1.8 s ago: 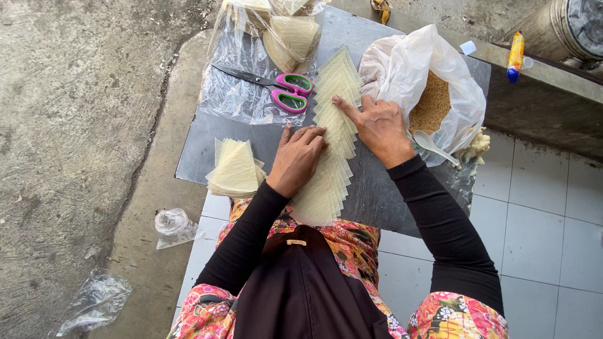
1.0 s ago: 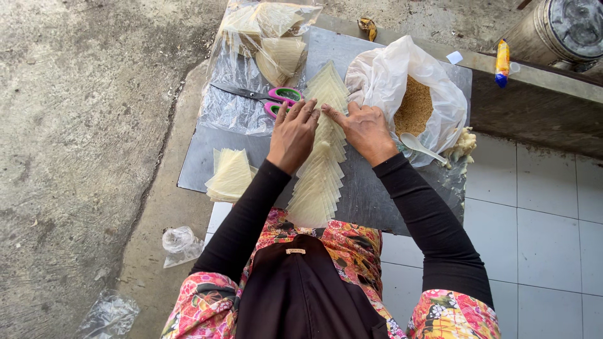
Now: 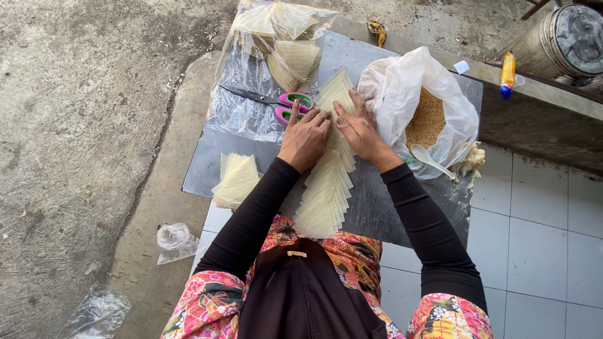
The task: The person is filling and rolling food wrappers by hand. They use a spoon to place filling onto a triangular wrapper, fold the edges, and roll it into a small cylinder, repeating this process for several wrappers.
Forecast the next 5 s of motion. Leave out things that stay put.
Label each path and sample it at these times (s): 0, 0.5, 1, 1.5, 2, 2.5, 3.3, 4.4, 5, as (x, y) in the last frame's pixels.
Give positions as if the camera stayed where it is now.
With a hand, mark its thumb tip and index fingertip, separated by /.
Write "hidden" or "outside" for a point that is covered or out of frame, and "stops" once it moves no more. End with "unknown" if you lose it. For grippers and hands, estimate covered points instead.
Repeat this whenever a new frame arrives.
left hand: (325, 130)/(328, 120) (325, 128)/(329, 117) (324, 127)/(327, 116) (328, 123)/(325, 119) (323, 109)/(328, 105) (326, 114)/(331, 114) (325, 115)/(332, 110) (327, 119)/(326, 116) (325, 123)/(329, 114)
right hand: (339, 121)/(335, 104) (338, 128)/(344, 100) (340, 129)/(336, 105) (343, 107)/(339, 87) (350, 101)/(340, 87) (371, 86)/(351, 74) (471, 194)/(463, 169) (358, 114)/(340, 102) (359, 104)/(349, 90)

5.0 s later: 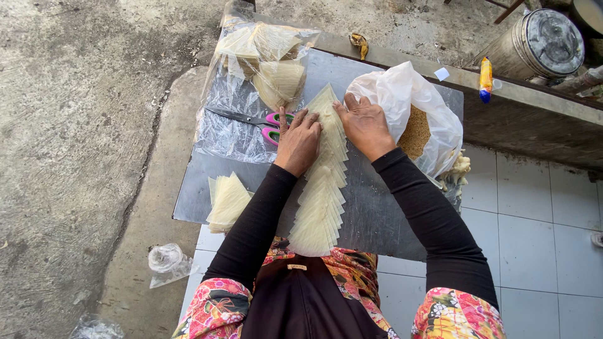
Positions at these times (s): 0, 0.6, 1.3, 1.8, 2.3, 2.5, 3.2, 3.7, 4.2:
left hand: (315, 135)/(318, 126) (315, 132)/(318, 125) (314, 132)/(319, 124) (316, 132)/(320, 123) (315, 131)/(319, 123) (315, 131)/(319, 123) (318, 125)/(316, 123) (311, 112)/(309, 107) (318, 106)/(315, 97)
right hand: (347, 115)/(336, 101) (349, 115)/(326, 103) (343, 92)/(329, 81) (349, 94)/(327, 83) (353, 93)/(332, 82) (349, 94)/(344, 88) (387, 199)/(387, 183) (385, 195)/(385, 180) (390, 187)/(395, 169)

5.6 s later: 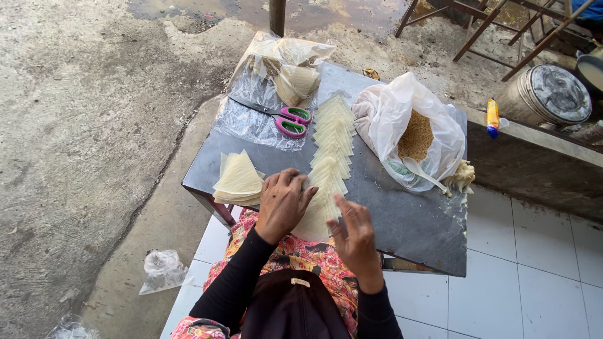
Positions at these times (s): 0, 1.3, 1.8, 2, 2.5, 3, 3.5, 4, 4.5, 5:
fanned bunch of triangular wrappers: (320, 198) (324, 196) (327, 196) (326, 196) (322, 197) (296, 179) (280, 162) (266, 160) stops
left hand: (314, 189)/(302, 176) (319, 175)/(315, 171) (319, 181)/(321, 160) (320, 182)/(323, 161) (314, 180)/(318, 160) (290, 150)/(302, 135) (277, 134)/(280, 123) (274, 141)/(266, 128) (311, 176)/(315, 157) (310, 179)/(314, 160)
right hand: (327, 221)/(335, 193) (339, 208)/(348, 188) (339, 208)/(349, 189) (339, 208)/(348, 189) (339, 209)/(350, 189) (340, 207)/(349, 188) (341, 206)/(351, 187) (343, 203)/(352, 182) (327, 174)/(324, 149) (327, 174)/(325, 149)

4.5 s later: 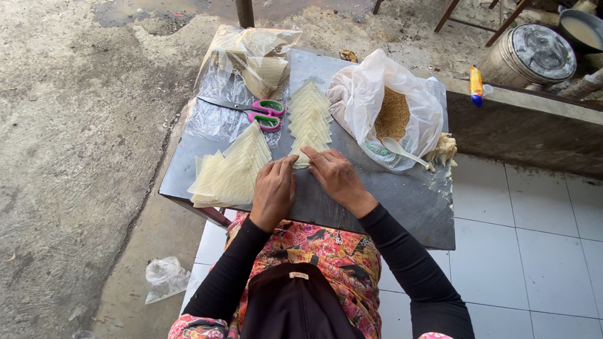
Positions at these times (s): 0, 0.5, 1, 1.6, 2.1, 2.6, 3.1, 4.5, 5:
white plastic spoon: (402, 152) (402, 152) (402, 152) (402, 152) (402, 152) (401, 155) (405, 132) (338, 198) (338, 198)
single triangular wrapper: (306, 153) (303, 154) (305, 153) (346, 139) (328, 188) (326, 193) (327, 195) (322, 194) (320, 194)
left hand: (294, 174)/(295, 155) (294, 177)/(295, 158) (296, 176)/(292, 154) (300, 176)/(294, 160) (310, 202)/(317, 191) (307, 202)/(312, 191) (309, 207)/(313, 197) (305, 206)/(310, 196) (302, 201)/(308, 186)
right hand: (310, 170)/(303, 145) (310, 170)/(304, 145) (314, 157)/(309, 141) (352, 150)/(356, 139) (329, 205)/(333, 191) (412, 164)/(419, 147) (409, 142)/(415, 133) (357, 214)/(354, 204) (359, 218)/(357, 211)

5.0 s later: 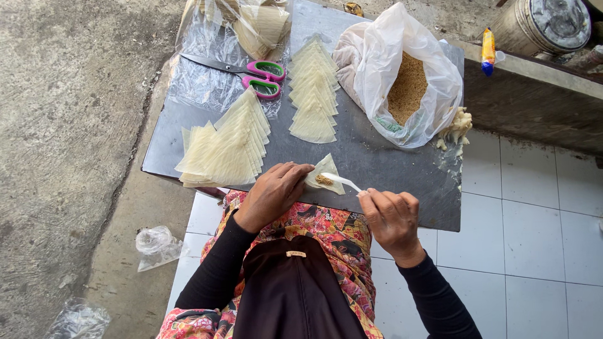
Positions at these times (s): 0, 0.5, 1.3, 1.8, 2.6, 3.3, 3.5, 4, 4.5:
white plastic spoon: (343, 181) (412, 125) (408, 120) stops
left hand: (303, 183)/(311, 167) (302, 184)/(309, 171) (311, 177)/(310, 168) (315, 183)/(315, 171) (318, 186)/(319, 175) (321, 194)/(320, 179) (322, 195)/(321, 180) (318, 195)/(323, 183) (317, 184)/(324, 174)
right hand: (363, 201)/(363, 195) (425, 134)/(432, 121) (340, 192)/(344, 183) (336, 192)/(340, 184) (333, 187)/(336, 175) (328, 195)/(328, 182) (330, 189)/(328, 180) stops

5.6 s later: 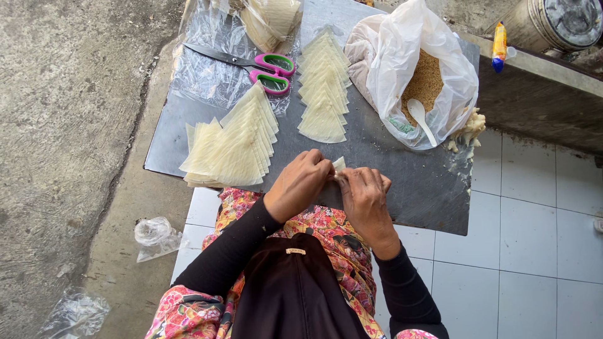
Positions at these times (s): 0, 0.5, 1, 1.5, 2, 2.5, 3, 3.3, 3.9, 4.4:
single triangular wrapper: (337, 170) (339, 170) (336, 167) (336, 165) (334, 156) (342, 155) (302, 251) hidden hidden hidden
left hand: (326, 177)/(326, 172) (332, 174)/(329, 168) (330, 170)/(325, 164) (330, 168)/(328, 161) (326, 159)/(331, 146) (323, 161)/(332, 148) (304, 140)/(300, 123) (307, 138)/(302, 134) (312, 135)/(304, 127) (317, 134)/(310, 130)
right hand: (337, 180)/(339, 173) (337, 180)/(340, 172) (337, 172)/(340, 165) (339, 173)/(340, 166) (351, 170)/(347, 149) (340, 163)/(345, 147) (309, 253)/(305, 237) (313, 209)/(315, 206) (431, 139)/(440, 132) (414, 139)/(423, 131)

